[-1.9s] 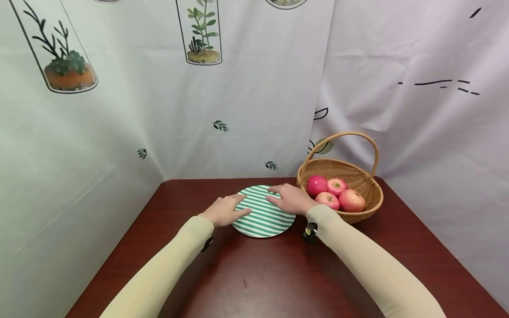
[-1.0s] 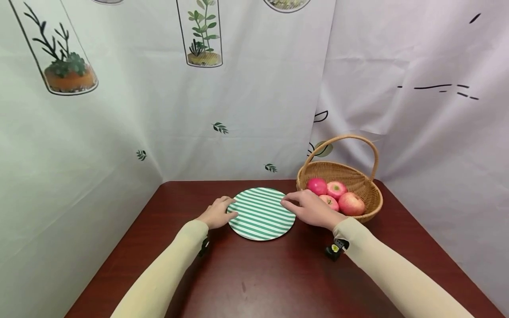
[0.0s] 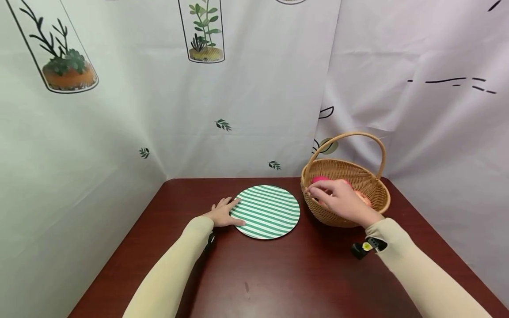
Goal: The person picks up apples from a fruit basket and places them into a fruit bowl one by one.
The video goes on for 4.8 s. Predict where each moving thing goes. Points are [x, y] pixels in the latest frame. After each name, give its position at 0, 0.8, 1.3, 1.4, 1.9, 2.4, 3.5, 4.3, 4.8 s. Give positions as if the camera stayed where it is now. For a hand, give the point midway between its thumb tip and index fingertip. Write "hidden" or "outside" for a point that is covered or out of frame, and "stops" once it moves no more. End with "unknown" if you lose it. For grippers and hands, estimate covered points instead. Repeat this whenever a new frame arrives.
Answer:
right hand: [307, 194] [334, 169] [328, 158] [328, 157] [332, 154] [329, 158] [325, 174] [319, 182] [320, 184]

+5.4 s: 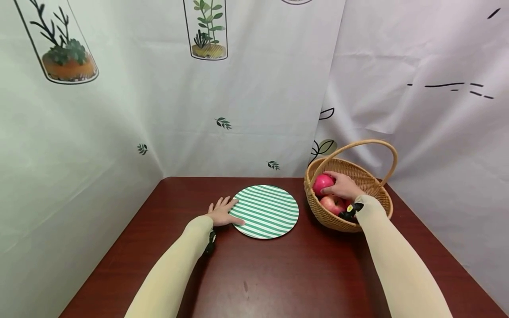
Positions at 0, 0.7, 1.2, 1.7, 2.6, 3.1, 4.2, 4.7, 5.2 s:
deep pink-red apple: [324, 185] [326, 183] [326, 181] [327, 179] [329, 175] [332, 174] [337, 168] [341, 167] [342, 168]
right hand: [320, 182] [322, 179] [322, 177] [323, 175] [325, 170] [328, 168] [335, 161] stops

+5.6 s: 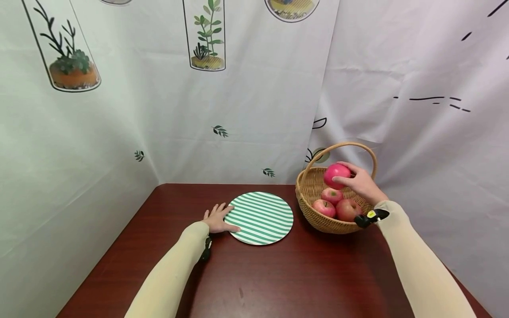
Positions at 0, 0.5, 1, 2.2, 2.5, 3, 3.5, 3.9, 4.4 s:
deep pink-red apple: [336, 176] [340, 178] [342, 180] [332, 184] [327, 186] [319, 188] [308, 188] [298, 188] [285, 185]
right hand: [334, 170] [338, 172] [338, 175] [325, 181] [321, 183] [312, 185] [300, 187] [289, 187] [276, 185]

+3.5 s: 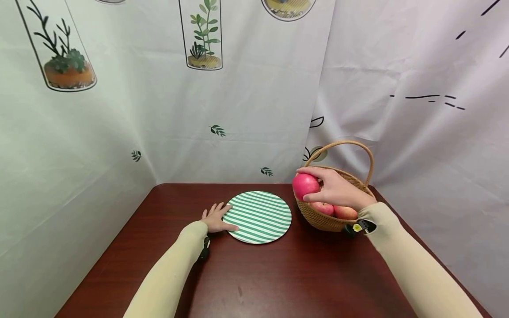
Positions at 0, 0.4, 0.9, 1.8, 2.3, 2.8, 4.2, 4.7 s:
deep pink-red apple: [305, 186] [296, 186] [283, 184] [266, 186] [261, 190] [256, 191] [246, 197] [243, 197]
right hand: [298, 186] [287, 186] [273, 184] [256, 185] [252, 191] [248, 192] [238, 198] [235, 197]

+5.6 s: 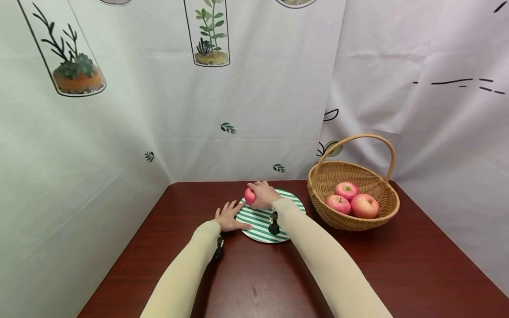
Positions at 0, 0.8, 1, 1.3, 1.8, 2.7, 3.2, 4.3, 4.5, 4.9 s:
right hand: [244, 196] [245, 195] [244, 194] [248, 194] [254, 194] [273, 198] [286, 198] [325, 186] [329, 183] [334, 175]

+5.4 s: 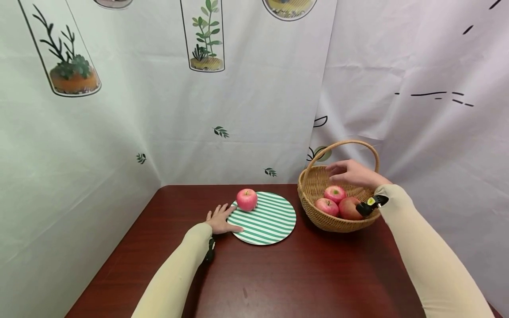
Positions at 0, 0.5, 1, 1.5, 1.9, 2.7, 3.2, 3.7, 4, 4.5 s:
right hand: [327, 176] [328, 169] [332, 170] [332, 171] [334, 174] [332, 182] [330, 186] stops

